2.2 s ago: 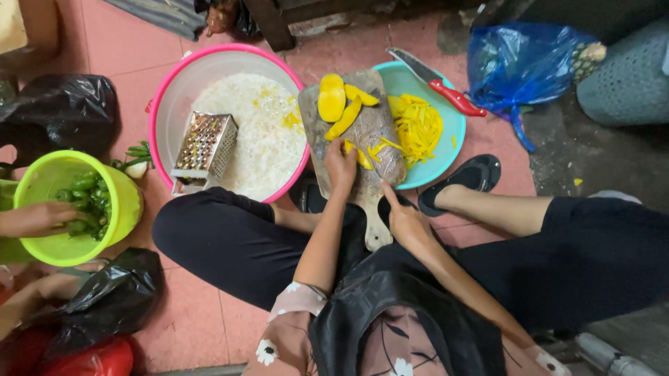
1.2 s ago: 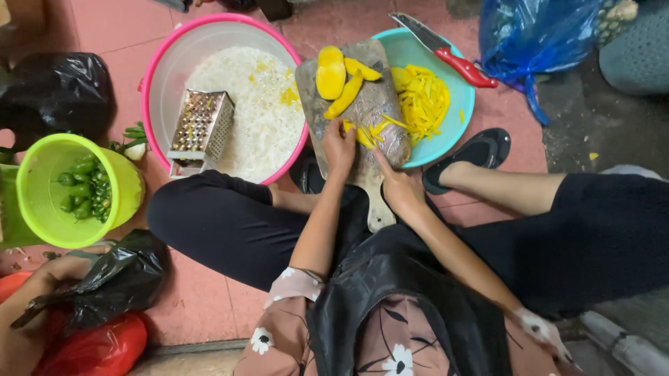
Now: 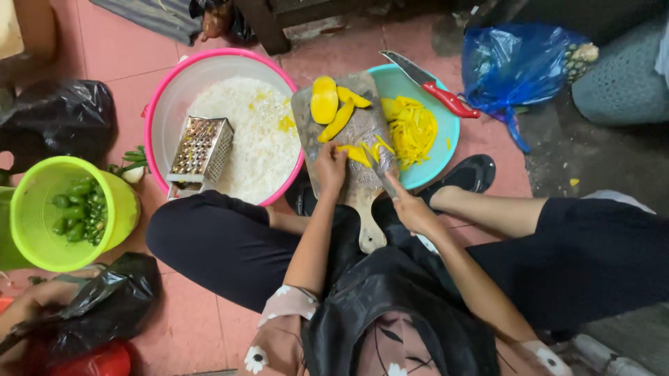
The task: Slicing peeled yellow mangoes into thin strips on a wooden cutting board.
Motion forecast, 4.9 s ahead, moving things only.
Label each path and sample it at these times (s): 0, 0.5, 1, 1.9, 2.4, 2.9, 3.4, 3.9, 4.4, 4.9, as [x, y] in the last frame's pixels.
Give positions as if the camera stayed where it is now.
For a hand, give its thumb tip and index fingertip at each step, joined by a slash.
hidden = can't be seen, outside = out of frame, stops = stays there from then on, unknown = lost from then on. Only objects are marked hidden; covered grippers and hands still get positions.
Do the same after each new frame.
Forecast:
small kitchen knife with a pale handle: [389, 185] [414, 177] [389, 187] [396, 195] [386, 190] [386, 188] [389, 189] [386, 189] [400, 180] [400, 177]
short peeled mango slice: [355, 154] [355, 153] [353, 153] [354, 153] [352, 154] [350, 146] [350, 151] [351, 163] [367, 145] [371, 154]
left hand: [346, 153]/[341, 147] [347, 153]/[342, 149] [346, 151]/[341, 148] [347, 153]/[341, 149] [347, 154]/[341, 151] [345, 153]/[342, 150] [346, 150]/[341, 146] [359, 165]/[353, 160] [373, 157]/[365, 133] [371, 161]/[368, 153]
right hand: [394, 203]/[385, 174] [413, 191]/[420, 174] [385, 193]/[397, 195] [404, 209]/[411, 211] [391, 196]/[397, 197] [389, 196]/[395, 194] [393, 196]/[399, 198] [384, 197]/[391, 196] [404, 192]/[411, 193] [401, 184]/[408, 185]

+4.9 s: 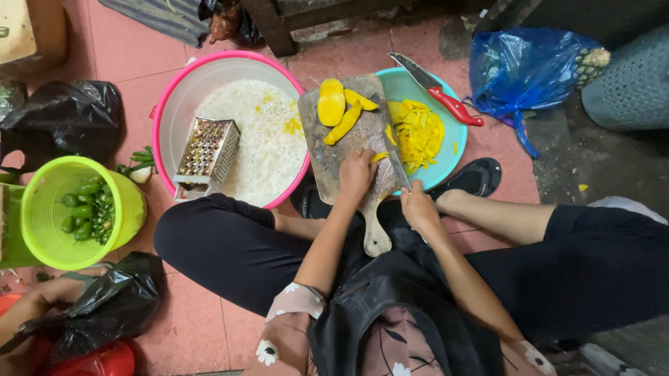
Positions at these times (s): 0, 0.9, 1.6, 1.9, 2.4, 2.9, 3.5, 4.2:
small kitchen knife with a pale handle: [405, 182] [372, 180] [366, 172] [371, 175] [382, 189] [374, 184] [378, 187] [371, 181]
short peeled mango slice: [377, 158] [351, 153] stops
left hand: [377, 165]/[374, 157] [352, 158]/[346, 156] [354, 162]/[345, 153] [355, 166]/[349, 155] [353, 168]/[348, 162] stops
right hand: [406, 189]/[413, 191] [379, 205]/[370, 173] [376, 193]/[365, 162] [380, 196]/[370, 165] [393, 212]/[384, 183] [383, 204]/[372, 174] [387, 209]/[377, 179] [380, 204]/[372, 173]

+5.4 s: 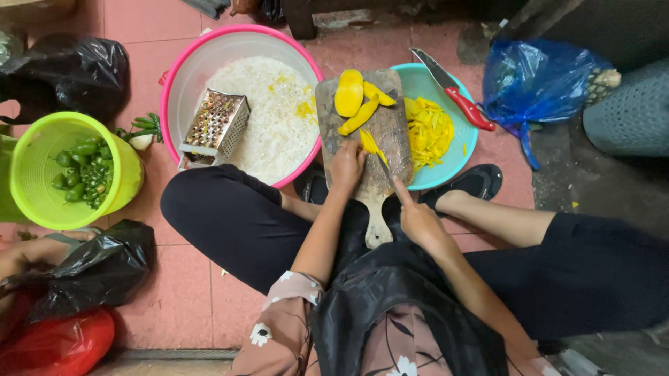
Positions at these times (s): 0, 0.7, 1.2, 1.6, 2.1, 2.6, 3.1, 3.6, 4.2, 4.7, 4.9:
small kitchen knife with a pale handle: [395, 185] [385, 170] [385, 163] [378, 160] [395, 186] [455, 163] [425, 173] [409, 179] [392, 170] [386, 159] [397, 176]
long curved peeled mango slice: [360, 117] [360, 117] [360, 117] [360, 117] [360, 117] [367, 111] [367, 123] [361, 147] [371, 150] [375, 145] [374, 145]
left hand: [364, 154]/[360, 149] [364, 151]/[360, 148] [364, 151]/[361, 147] [365, 150]/[361, 146] [356, 144]/[355, 139] [363, 132]/[349, 121] [361, 136]/[353, 134] [354, 150]/[346, 145] [366, 145]/[362, 141] stops
right hand: [406, 209]/[398, 180] [393, 192]/[384, 162] [394, 188]/[384, 157] [388, 181]/[376, 150] [407, 211]/[397, 182] [450, 171]/[473, 143] [424, 183]/[436, 163] [408, 191]/[420, 167] [397, 192]/[392, 161] [392, 184]/[387, 150] [405, 200]/[398, 171]

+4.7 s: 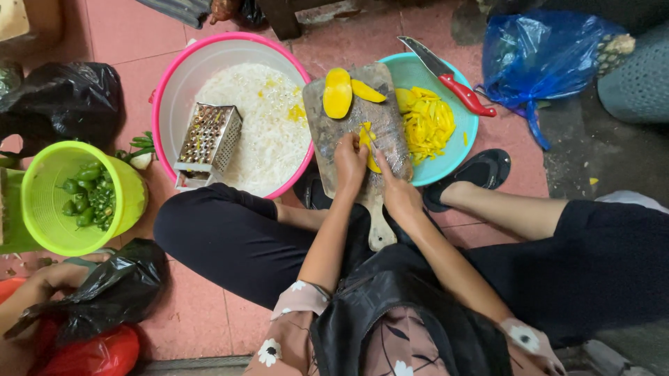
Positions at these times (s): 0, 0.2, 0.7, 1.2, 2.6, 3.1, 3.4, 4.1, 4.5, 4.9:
small kitchen knife with a pale handle: [380, 162] [394, 179] [377, 157] [376, 151] [404, 196] [395, 182] [387, 170] [391, 177] [392, 178] [417, 186]
left hand: [364, 149]/[359, 142] [364, 147]/[359, 141] [364, 145]/[361, 141] [366, 144]/[362, 139] [376, 165]/[368, 153] [369, 155]/[364, 149] [370, 158]/[366, 152] [379, 168]/[370, 155] [377, 168]/[370, 156] [367, 163]/[363, 152]
right hand: [389, 188]/[381, 153] [403, 203]/[395, 173] [388, 183]/[376, 148] [384, 173]/[372, 140] [418, 225]/[404, 193] [403, 206]/[394, 175] [394, 191]/[386, 161] [400, 197]/[389, 167] [403, 201]/[393, 172] [428, 212]/[416, 182]

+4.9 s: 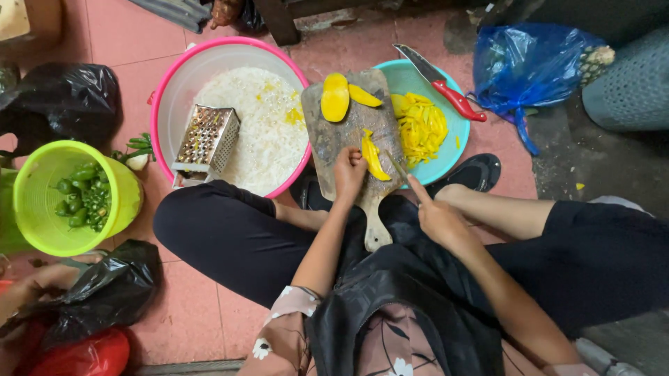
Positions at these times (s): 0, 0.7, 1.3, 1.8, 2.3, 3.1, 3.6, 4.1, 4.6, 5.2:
small kitchen knife with a pale handle: [412, 184] [402, 176] [378, 168] [378, 160] [376, 156] [404, 180] [392, 191] [390, 180] stops
long curved peeled mango slice: [372, 159] [358, 161] [368, 160] [370, 158] [370, 157] [371, 151] [362, 154] [362, 141] [359, 142] [363, 146]
left hand: [363, 163]/[359, 153] [352, 162]/[349, 153] [366, 151]/[364, 145] [367, 151]/[365, 147] [365, 151]/[363, 146] [375, 154]/[370, 143] [367, 163]/[355, 158] [362, 154]/[356, 150] [360, 153]/[347, 139] [359, 151]/[348, 139]
right hand: [423, 210]/[411, 180] [404, 195]/[402, 164] [391, 189]/[376, 157] [384, 178]/[375, 147] [383, 175]/[374, 146] [407, 200]/[408, 168] [405, 219]/[391, 185] [397, 202]/[389, 168] [391, 196]/[383, 165] [396, 199]/[388, 167]

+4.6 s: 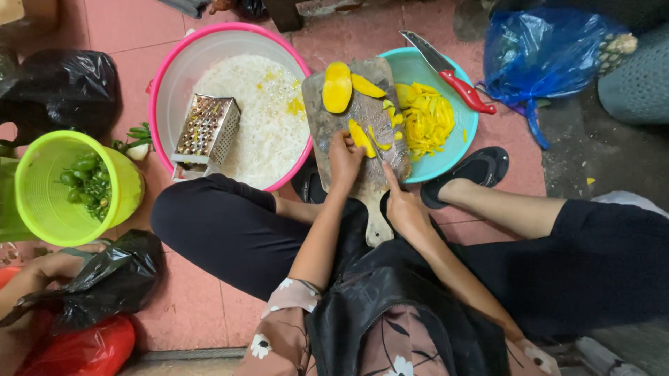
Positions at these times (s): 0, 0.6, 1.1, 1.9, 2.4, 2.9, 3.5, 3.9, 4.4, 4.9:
small kitchen knife with a pale handle: [389, 174] [392, 173] [389, 172] [386, 169] [400, 181] [394, 177] [379, 167] [396, 187] [374, 162] [381, 171]
long curved peeled mango slice: [361, 138] [365, 142] [341, 149] [365, 141] [364, 143] [363, 138] stops
left hand: [362, 150]/[349, 135] [361, 148]/[350, 136] [339, 151]/[330, 139] [363, 144]/[354, 132] [361, 146]/[351, 134] [361, 142]/[351, 130] [360, 147]/[351, 134] [358, 143]/[349, 132] [356, 143]/[348, 137] [352, 144]/[349, 138]
right hand: [393, 195]/[386, 163] [398, 198]/[390, 165] [399, 191]/[389, 165] [398, 191]/[384, 159] [411, 207]/[398, 174] [407, 205]/[394, 173] [391, 192]/[377, 159] [410, 217]/[397, 184] [387, 187]/[373, 154] [393, 195]/[379, 163]

